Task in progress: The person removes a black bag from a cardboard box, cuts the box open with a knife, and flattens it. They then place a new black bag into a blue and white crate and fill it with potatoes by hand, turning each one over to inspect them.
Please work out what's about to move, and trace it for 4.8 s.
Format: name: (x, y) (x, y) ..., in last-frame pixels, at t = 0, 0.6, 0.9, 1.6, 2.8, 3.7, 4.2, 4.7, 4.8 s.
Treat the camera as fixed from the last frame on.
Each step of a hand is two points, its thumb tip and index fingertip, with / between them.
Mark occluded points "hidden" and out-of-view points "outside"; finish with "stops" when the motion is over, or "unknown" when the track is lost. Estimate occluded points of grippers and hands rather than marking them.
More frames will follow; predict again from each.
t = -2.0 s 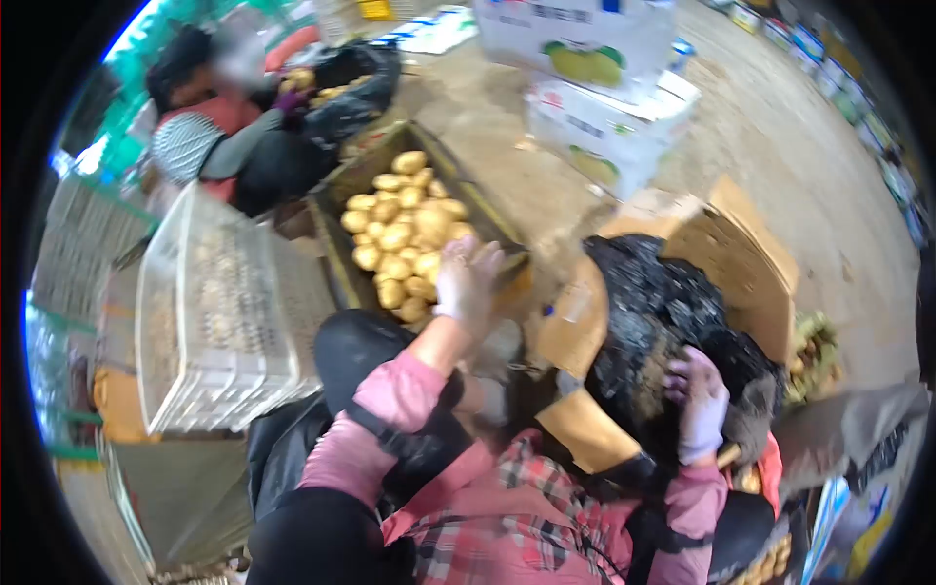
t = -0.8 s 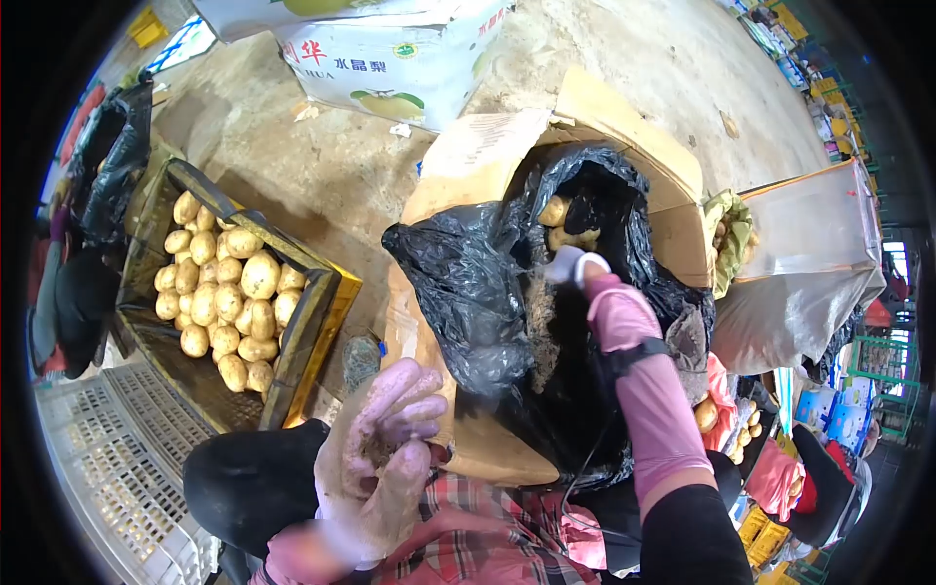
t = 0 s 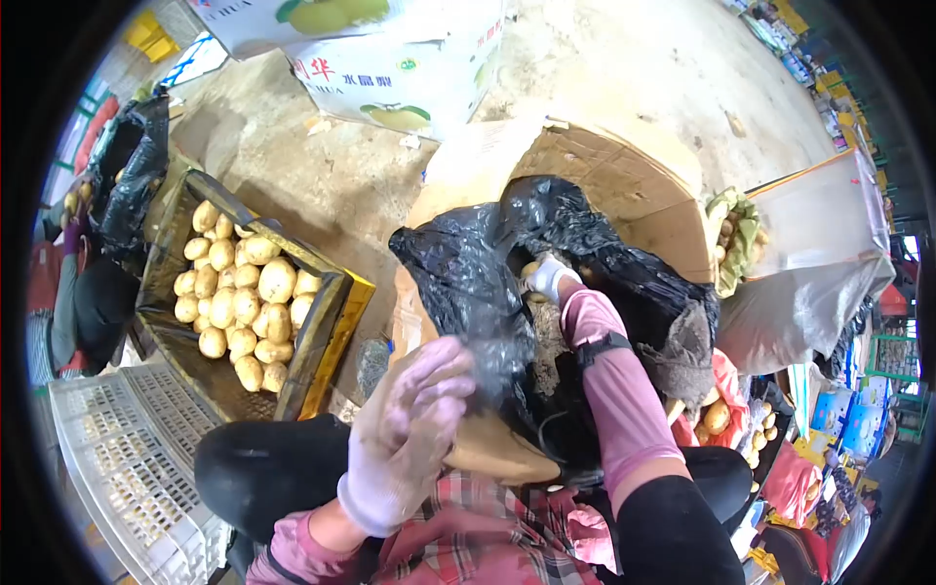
round yellow potato: (532, 273) (571, 442) (590, 412) (599, 411) (571, 441) hidden hidden hidden hidden
black plastic bag: (534, 314) (534, 314) (534, 314) (534, 314) (534, 314) (550, 336) (537, 319) (572, 290) (572, 290)
left hand: (448, 398)/(443, 342) (554, 470)/(552, 382) (590, 444)/(570, 350) (594, 455)/(584, 356) (547, 395)/(585, 390) (349, 399)/(390, 337) (362, 364)/(378, 321) (409, 352)/(412, 323) (444, 364)/(443, 331)
right hand: (521, 291)/(527, 277) (575, 492)/(618, 374) (596, 457)/(621, 367) (619, 431)/(631, 364) (624, 423)/(615, 402) (576, 272)/(577, 266) (604, 197)/(608, 199) (577, 262)/(581, 260) (563, 270)/(574, 259)

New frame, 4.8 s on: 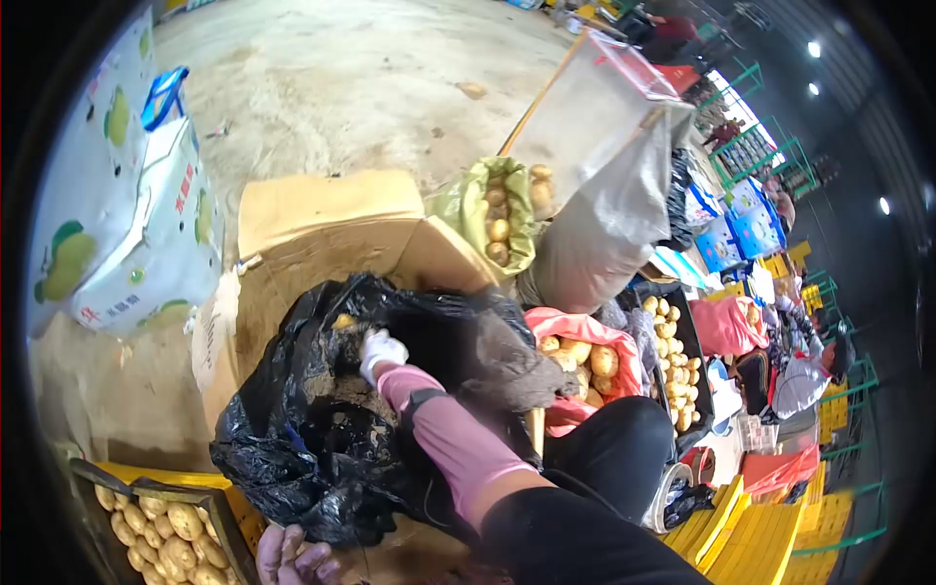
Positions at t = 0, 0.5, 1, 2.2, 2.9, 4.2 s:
yellow potato: hidden (385, 496) (424, 513) (445, 495) (441, 504) outside
left hand: (281, 565)/(273, 529) outside/(373, 544) (404, 552)/(367, 496) (427, 519)/(419, 477) (431, 518)/(407, 474) outside/(221, 567)
right hand: (369, 355)/(373, 336) (403, 539)/(376, 492) (444, 546)/(398, 472) (475, 533)/(438, 471) (475, 541)/(441, 460) (428, 493)/(398, 461)

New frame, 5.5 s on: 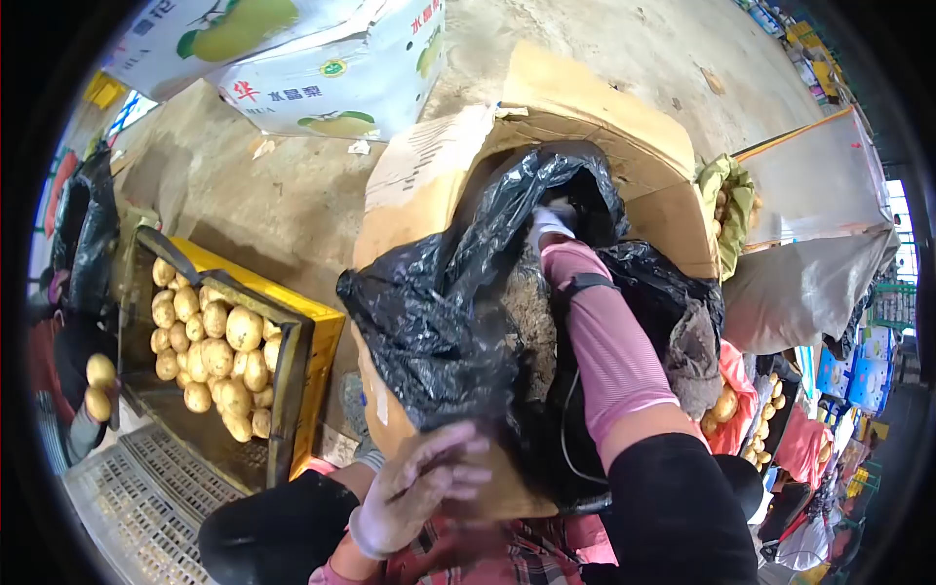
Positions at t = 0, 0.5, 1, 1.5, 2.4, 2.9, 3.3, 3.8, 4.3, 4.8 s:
large oval speckled potato: hidden (522, 276) (563, 526) (614, 514) (537, 556) (539, 580) (508, 544) (503, 563) outside hidden
left hand: (443, 470)/(461, 427) (459, 500)/(469, 447) (546, 533)/(527, 473) (563, 513)/(603, 461) (449, 581)/(493, 494) outside/(490, 559) (480, 567)/(469, 483) outside/(430, 521) outside unknown
right hand: (521, 213)/(535, 203) (508, 281)/(519, 253) (561, 574)/(590, 487) (599, 565)/(650, 480) outside/(585, 485) outside/(580, 479) outside/(543, 475) outside/(521, 499) outside outside

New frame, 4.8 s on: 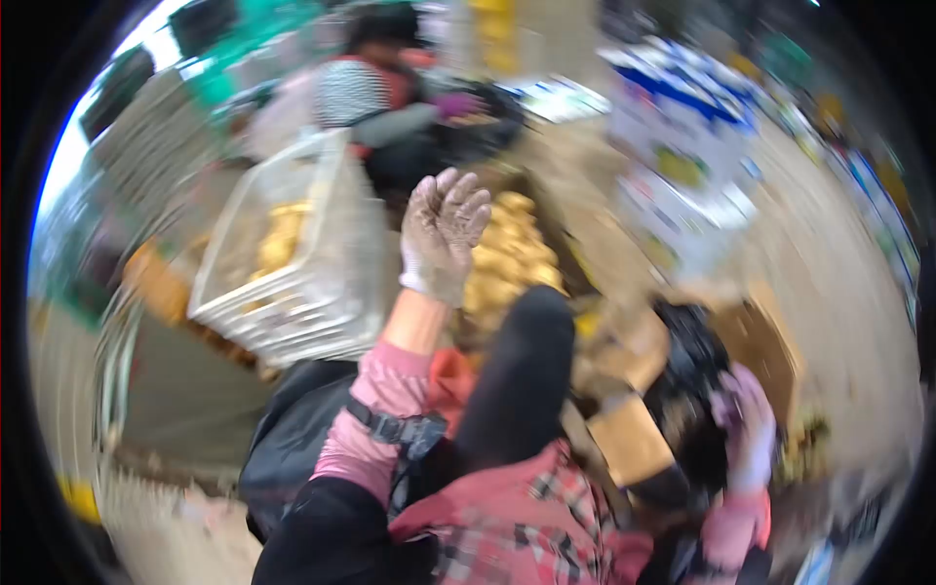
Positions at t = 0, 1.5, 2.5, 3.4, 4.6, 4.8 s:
black plastic bag: (690, 395) (690, 395) (690, 395) (690, 395) (710, 414) (704, 395)
left hand: (420, 178)/(452, 170) (683, 349)/(695, 331) (720, 406)/(729, 374) (741, 373)/(748, 369) (698, 266)/(710, 266) (703, 245)/(727, 243)
right hand: (747, 387)/(737, 367) (718, 393)/(734, 390) (747, 411)/(755, 373) (755, 408)/(754, 393) (780, 490)/(813, 473) (763, 461)/(778, 448)

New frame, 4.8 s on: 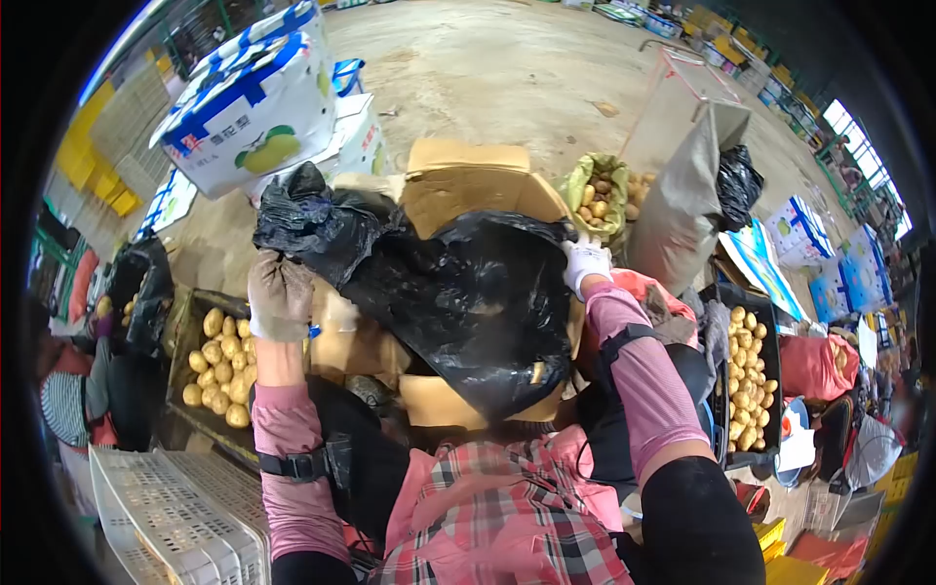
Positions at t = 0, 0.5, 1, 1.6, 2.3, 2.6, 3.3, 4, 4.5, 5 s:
black plastic bag: (453, 292) (452, 290) (455, 322) (512, 206) (596, 15) (448, 111) (414, 218) (707, 52) (804, 101) (744, 192)
left hand: (275, 244)/(286, 216) (377, 257)/(386, 231) (406, 297)/(399, 243) (503, 310)/(461, 228) (520, 228)/(528, 219) (410, 140)/(465, 114) (397, 245)/(395, 218) (504, 412)/(483, 371) (516, 405)/(490, 365) (506, 395)/(487, 374)
right hand: (569, 266)/(571, 240) (364, 181)/(362, 182) (401, 324)/(401, 297) (527, 84)/(529, 86) unknown

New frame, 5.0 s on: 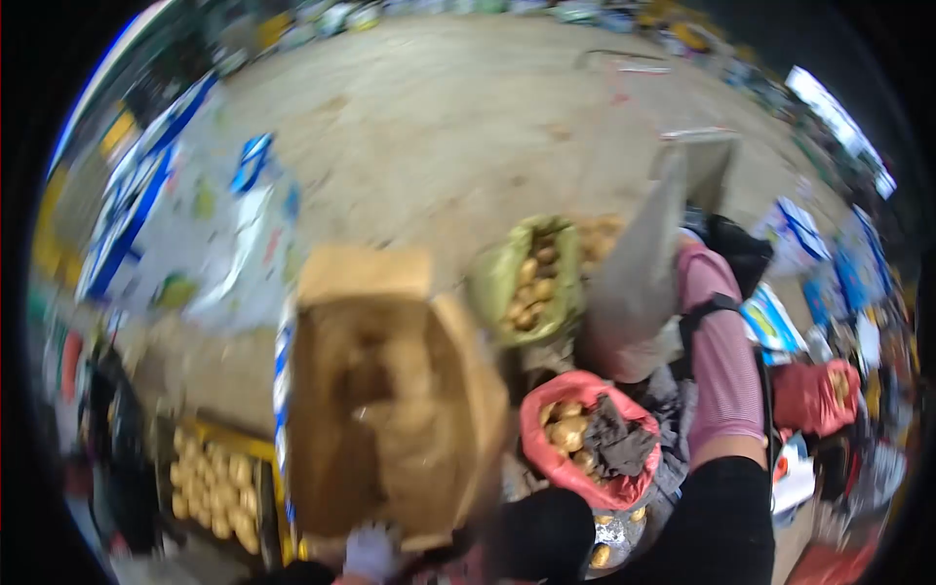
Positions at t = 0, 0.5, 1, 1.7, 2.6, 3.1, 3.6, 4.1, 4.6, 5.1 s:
white cardboard box with brown interior: (388, 402) (349, 414) (348, 455) (368, 378) (341, 381) (352, 403) (322, 407) (315, 397) (319, 392) (322, 391)
knife: hidden hidden hidden hidden hidden (574, 529) (321, 403) (318, 374) (304, 370) (325, 380)
left hand: (422, 557)/(404, 535) (388, 539)/(366, 523) (289, 408)/(269, 343) (260, 320)/(257, 290) (279, 349)/(243, 304) (278, 372)/(261, 314) (270, 360)/(248, 307) (263, 347)/(242, 299) (264, 341)/(242, 295) (272, 335)/(249, 287)
right hand: (657, 232)/(659, 225) (763, 211)/(763, 182) (411, 554)/(387, 498) (615, 525)/(613, 517) (522, 513)/(523, 510) (551, 581)/(542, 569) (330, 437)/(337, 385) (337, 421)/(327, 368) (323, 420)/(315, 364) (340, 435)/(340, 381)

